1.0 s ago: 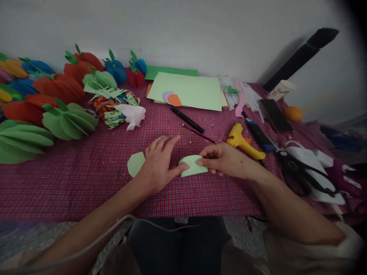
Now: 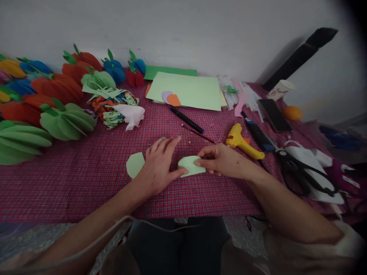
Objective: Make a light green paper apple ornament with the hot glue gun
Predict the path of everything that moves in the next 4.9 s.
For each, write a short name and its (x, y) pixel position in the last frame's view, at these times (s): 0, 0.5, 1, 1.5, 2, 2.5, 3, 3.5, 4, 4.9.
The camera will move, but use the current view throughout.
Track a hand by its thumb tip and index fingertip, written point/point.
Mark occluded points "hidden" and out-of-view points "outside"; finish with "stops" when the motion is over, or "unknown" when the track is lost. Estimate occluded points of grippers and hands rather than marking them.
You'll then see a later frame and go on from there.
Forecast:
right hand: (194, 163)/(196, 166) (195, 165)/(196, 168) (196, 164)/(197, 163) (197, 165)/(198, 163) (198, 166)/(200, 156) (200, 167)/(203, 156) (206, 164)/(198, 163) (201, 194)/(191, 170) (209, 185)/(206, 158) (187, 190)/(186, 161)

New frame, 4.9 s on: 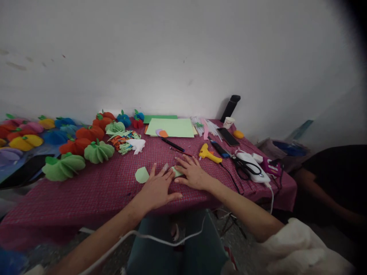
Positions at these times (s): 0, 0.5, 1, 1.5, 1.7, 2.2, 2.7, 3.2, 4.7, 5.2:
left hand: (182, 195)/(178, 174) (185, 190)/(180, 169) (184, 194)/(180, 173) (183, 194)/(179, 174) (184, 193)/(178, 175) (182, 191)/(177, 171) (182, 193)/(178, 170) (184, 188)/(179, 168) (184, 194)/(180, 175) (182, 192)/(177, 172)
right hand: (176, 181)/(174, 167) (186, 180)/(183, 161) (182, 188)/(178, 170) (180, 193)/(177, 173) (180, 191)/(177, 173) (181, 187)/(178, 169) (179, 180)/(173, 168) (181, 181)/(177, 167) (183, 192)/(178, 172) (181, 189)/(176, 171)

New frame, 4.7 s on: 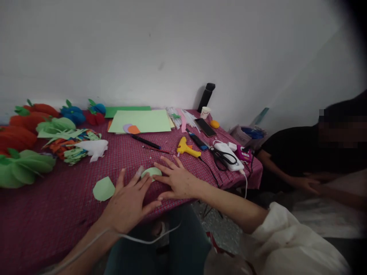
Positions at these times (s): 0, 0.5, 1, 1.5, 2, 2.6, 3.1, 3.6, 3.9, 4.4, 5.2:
yellow hot glue gun: (186, 148) (186, 148) (186, 148) (186, 148) (186, 148) (186, 148) (186, 148) (184, 147) (186, 146) (181, 150) (168, 163)
left hand: (159, 203)/(155, 179) (156, 202)/(151, 177) (156, 201)/(150, 175) (158, 200)/(152, 175) (165, 200)/(155, 172) (158, 202)/(151, 176) (145, 188)/(142, 171) (140, 185)/(142, 172) (151, 203)/(156, 189) (168, 204)/(161, 182) (170, 211)/(162, 186)
right hand: (158, 202)/(152, 176) (155, 200)/(149, 177) (153, 199)/(148, 173) (156, 199)/(150, 174) (172, 177)/(165, 167) (154, 194)/(148, 175) (188, 156)/(185, 145) (192, 156)/(186, 145) (194, 153)/(188, 143) (183, 163)/(177, 162) (168, 173)/(170, 177)

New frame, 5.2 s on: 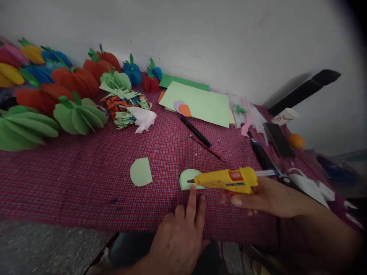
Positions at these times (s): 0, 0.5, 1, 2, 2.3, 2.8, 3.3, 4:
yellow hot glue gun: (228, 180) (224, 181) (222, 182) (218, 179) (220, 182) (218, 175) (219, 170) (219, 172)
right hand: (229, 202)/(221, 199) (226, 201)/(221, 201) (224, 205)/(221, 204) (219, 200)/(215, 198) (222, 205)/(216, 201) (217, 194)/(211, 191) (218, 188)/(212, 185) (217, 190)/(212, 188)

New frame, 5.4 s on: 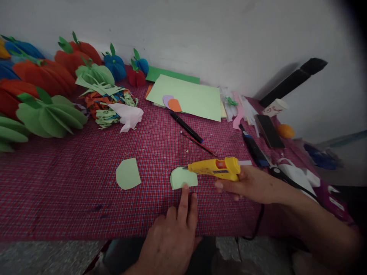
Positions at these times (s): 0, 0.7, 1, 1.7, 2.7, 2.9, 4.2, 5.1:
yellow hot glue gun: (217, 168) (215, 168) (223, 169) (218, 168) (232, 178) (232, 182) (231, 176) (232, 178)
right hand: (214, 186)/(206, 179) (212, 186)/(207, 183) (221, 188)/(216, 183) (216, 185)/(212, 183) (230, 199)/(230, 198) (234, 204)/(235, 203) (229, 197)/(232, 198) (231, 199)/(235, 200)

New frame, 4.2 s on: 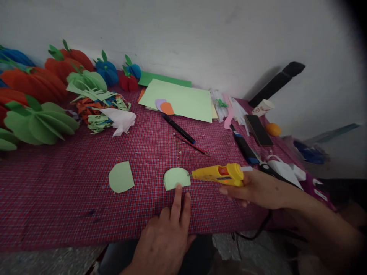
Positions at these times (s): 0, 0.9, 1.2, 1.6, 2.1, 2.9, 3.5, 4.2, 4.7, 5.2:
yellow hot glue gun: (221, 174) (221, 175) (222, 178) (224, 185) (221, 176) (228, 172) (224, 179) (221, 177) (224, 183) (221, 175)
right hand: (219, 194)/(222, 195) (220, 196)/(225, 197) (221, 197)/(232, 202) (225, 205)/(230, 206) (219, 196)/(226, 198) (226, 190)/(223, 189) (223, 201)/(221, 199) (219, 198)/(218, 195) (225, 204)/(227, 206) (218, 195)/(220, 195)

